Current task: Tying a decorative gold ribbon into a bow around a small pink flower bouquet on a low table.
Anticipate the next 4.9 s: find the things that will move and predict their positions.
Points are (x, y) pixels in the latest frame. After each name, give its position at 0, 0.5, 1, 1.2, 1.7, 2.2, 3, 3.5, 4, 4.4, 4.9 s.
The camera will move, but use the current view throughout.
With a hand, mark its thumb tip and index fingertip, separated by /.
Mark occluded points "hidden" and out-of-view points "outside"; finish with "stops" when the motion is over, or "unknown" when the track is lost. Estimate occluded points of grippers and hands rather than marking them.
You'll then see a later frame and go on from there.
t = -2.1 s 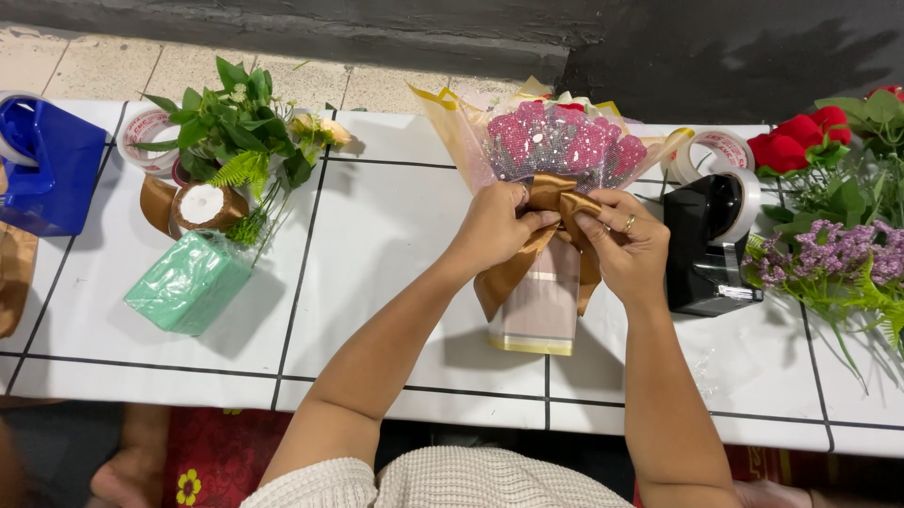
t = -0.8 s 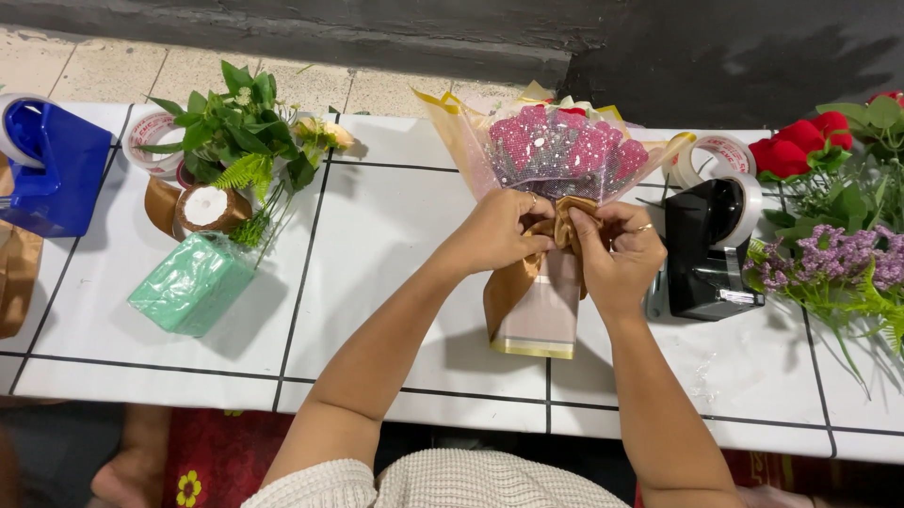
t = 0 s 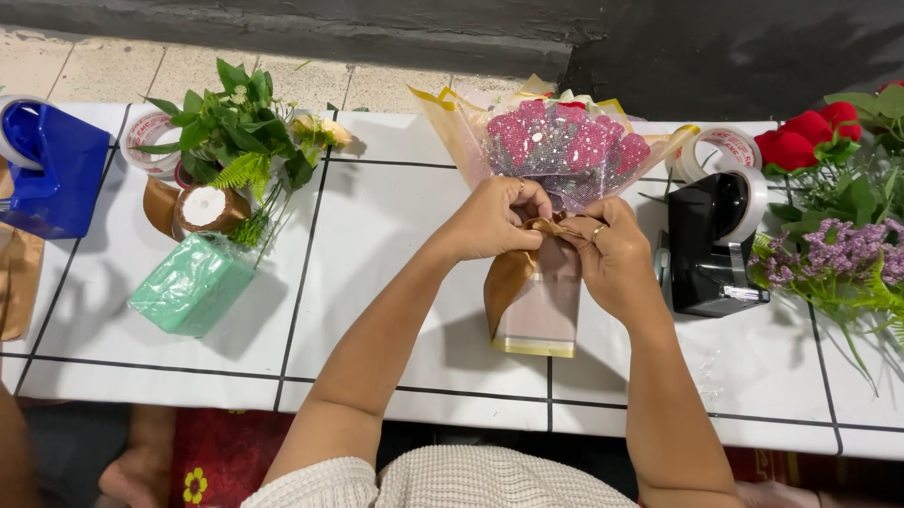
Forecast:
gold satin ribbon: (551, 229) (547, 236) (562, 242) (561, 242) (578, 226) (569, 232) stops
left hand: (538, 240)/(546, 225) (548, 237)/(541, 220) (554, 247)/(557, 239) (562, 257)/(559, 244) (571, 240)/(553, 234) (554, 233)/(536, 230) (565, 242)/(547, 236) (552, 236)/(542, 233) (549, 231)/(544, 228) stops
right hand: (564, 225)/(557, 223) (564, 216)/(564, 252) (582, 199)/(570, 241) (585, 197)/(570, 236) (569, 230)/(569, 231) (580, 244)/(576, 234) (594, 218)/(585, 228) (596, 227)/(587, 224) (596, 243)/(588, 221) (588, 233)/(586, 232) (583, 251)/(583, 238)

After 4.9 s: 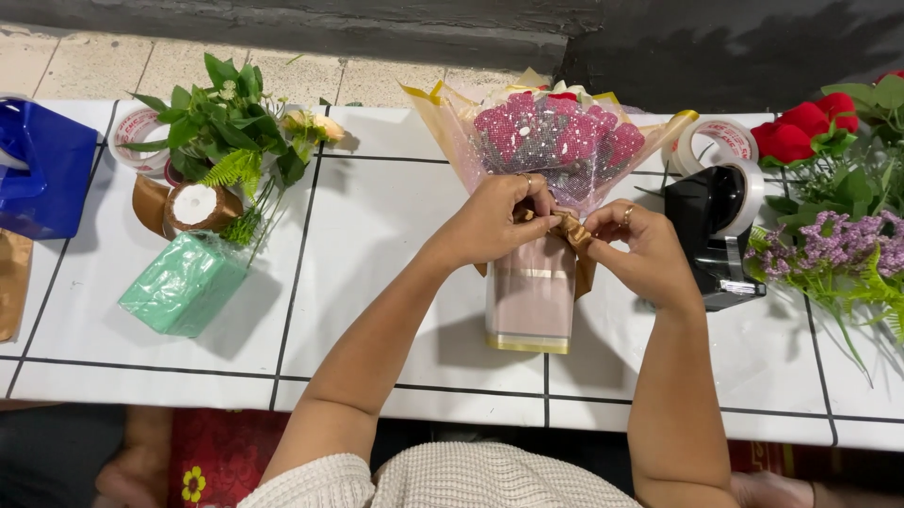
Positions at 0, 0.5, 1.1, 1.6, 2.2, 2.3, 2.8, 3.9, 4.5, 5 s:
gold satin ribbon: (571, 229) (572, 227) (570, 224) (564, 223) (558, 216) (557, 215) (548, 217) (578, 227) (573, 228) (551, 229)
left hand: (548, 223)/(542, 221) (550, 225)/(542, 223) (553, 221)/(543, 223) (547, 214)/(533, 220) (548, 200)/(549, 212) (547, 211)/(549, 207) (532, 210)/(534, 199) (540, 223)/(541, 220) (535, 201)/(524, 208) (536, 200)/(532, 196)
right hand: (584, 247)/(584, 234) (582, 226)/(583, 209) (578, 227)/(585, 223) (592, 223)/(610, 216) (555, 218)/(564, 217) (559, 216)/(566, 217) (560, 215)/(562, 218) (557, 220)/(557, 216) (550, 243)/(568, 233) (561, 243)/(567, 235)

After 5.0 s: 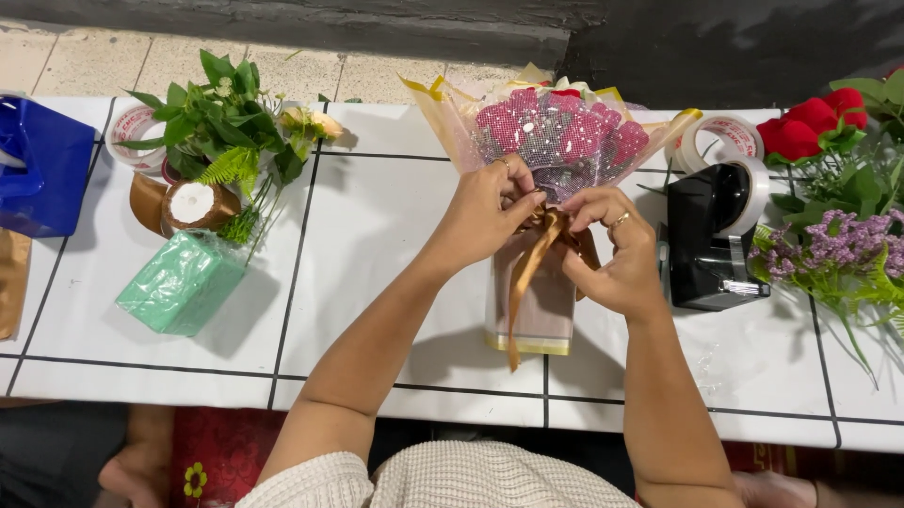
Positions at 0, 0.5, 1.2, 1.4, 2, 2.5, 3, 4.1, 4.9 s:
left hand: (538, 197)/(533, 193) (538, 217)/(545, 185) (540, 215)/(544, 191) (541, 215)/(547, 197) (543, 211)/(545, 204) (540, 209)/(542, 202) (548, 212)/(548, 205) (538, 201)/(542, 191) (523, 201)/(541, 207)
right hand: (563, 240)/(569, 231) (561, 225)/(564, 189) (559, 220)/(557, 216) (558, 220)/(556, 212) (566, 228)/(553, 237) (559, 226)/(558, 244) (554, 225)/(561, 245) (485, 308)/(481, 298) (545, 250)/(535, 243)

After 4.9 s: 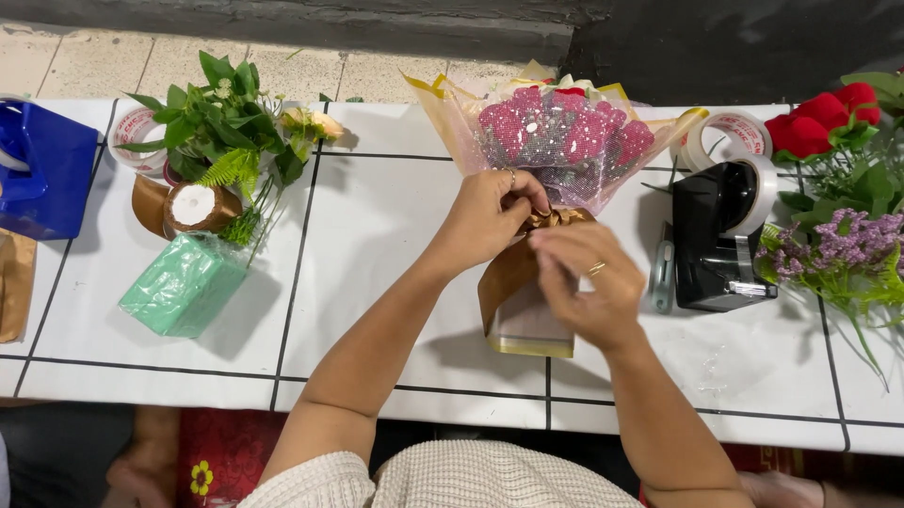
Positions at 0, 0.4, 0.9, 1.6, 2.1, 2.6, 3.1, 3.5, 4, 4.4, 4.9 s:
left hand: (525, 201)/(544, 206) (550, 225)/(549, 209) (538, 231)/(547, 208) (532, 233)/(546, 211) (526, 234)/(551, 208) (535, 244)/(556, 212) (547, 225)/(530, 219) (529, 208)/(523, 215) (505, 212)/(499, 220) (564, 222)/(554, 211) (558, 226)/(553, 222)
right hand: (548, 250)/(538, 244) (589, 226)/(596, 214) (581, 236)/(587, 222) (599, 204)/(607, 221) (595, 207)/(597, 219) (591, 215)/(589, 217) (593, 213)/(589, 218) (589, 210)/(598, 222) (589, 214)/(602, 226) stops

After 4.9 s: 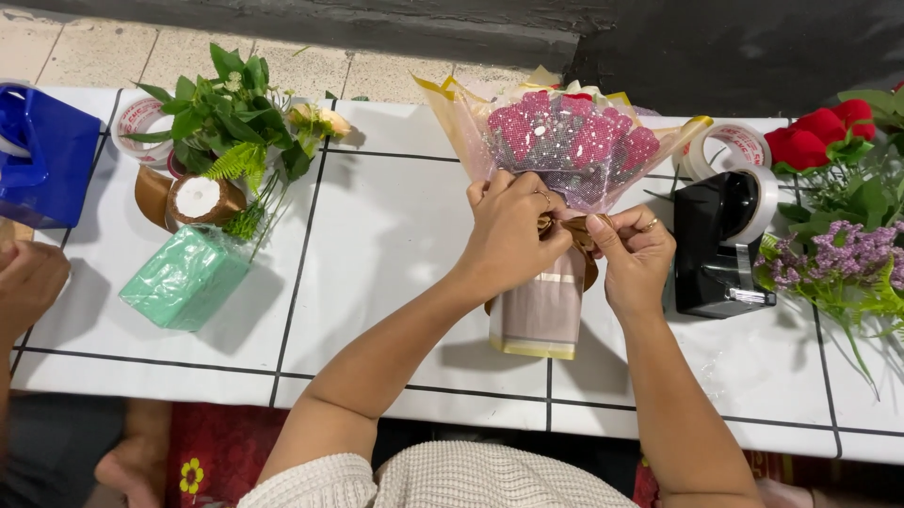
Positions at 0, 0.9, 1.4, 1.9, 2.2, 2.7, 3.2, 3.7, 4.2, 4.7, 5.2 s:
left hand: (561, 230)/(556, 226) (541, 201)/(502, 222) (531, 217)/(513, 230) (521, 214)/(510, 225) (517, 213)/(508, 223) (514, 202)/(506, 223) (568, 230)/(550, 211) (557, 233)/(555, 229) stops
right hand: (593, 217)/(606, 231) (584, 219)/(590, 224) (586, 222)/(594, 235) (588, 223)/(597, 236) (587, 225)/(598, 238) (603, 218)/(607, 242) (624, 223)/(616, 228) (594, 238)/(591, 236) (578, 271)/(587, 267) (593, 283)/(595, 286) (589, 302)/(591, 294)

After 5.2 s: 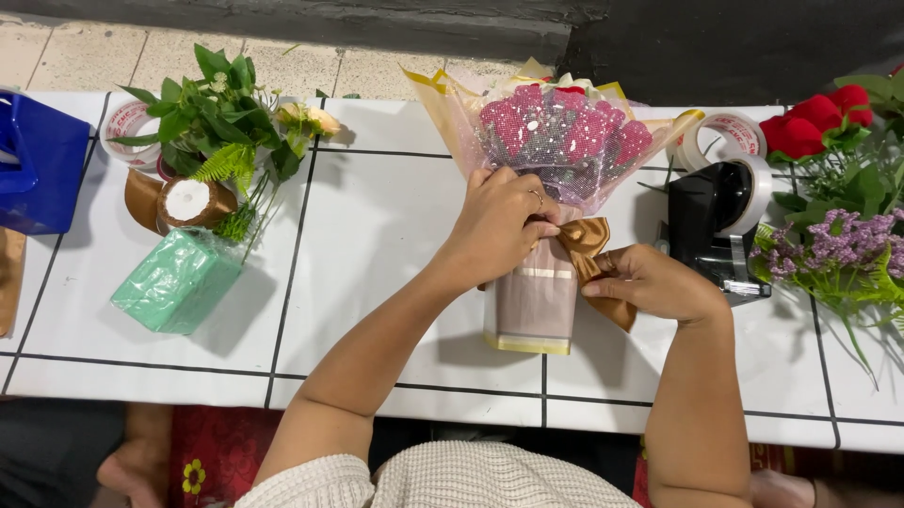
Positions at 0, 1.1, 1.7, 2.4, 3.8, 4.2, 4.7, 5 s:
gold satin ribbon: (566, 231) (566, 228) (550, 228) (544, 223) stops
left hand: (554, 231)/(549, 230) (553, 227)/(551, 226) (518, 238)/(523, 191) (527, 198)/(530, 202) (540, 221)/(536, 217) stops
right hand: (587, 299)/(589, 291) (613, 215)/(609, 211) (592, 212)/(598, 214) (566, 228)/(561, 211) (558, 230)/(546, 229) stops

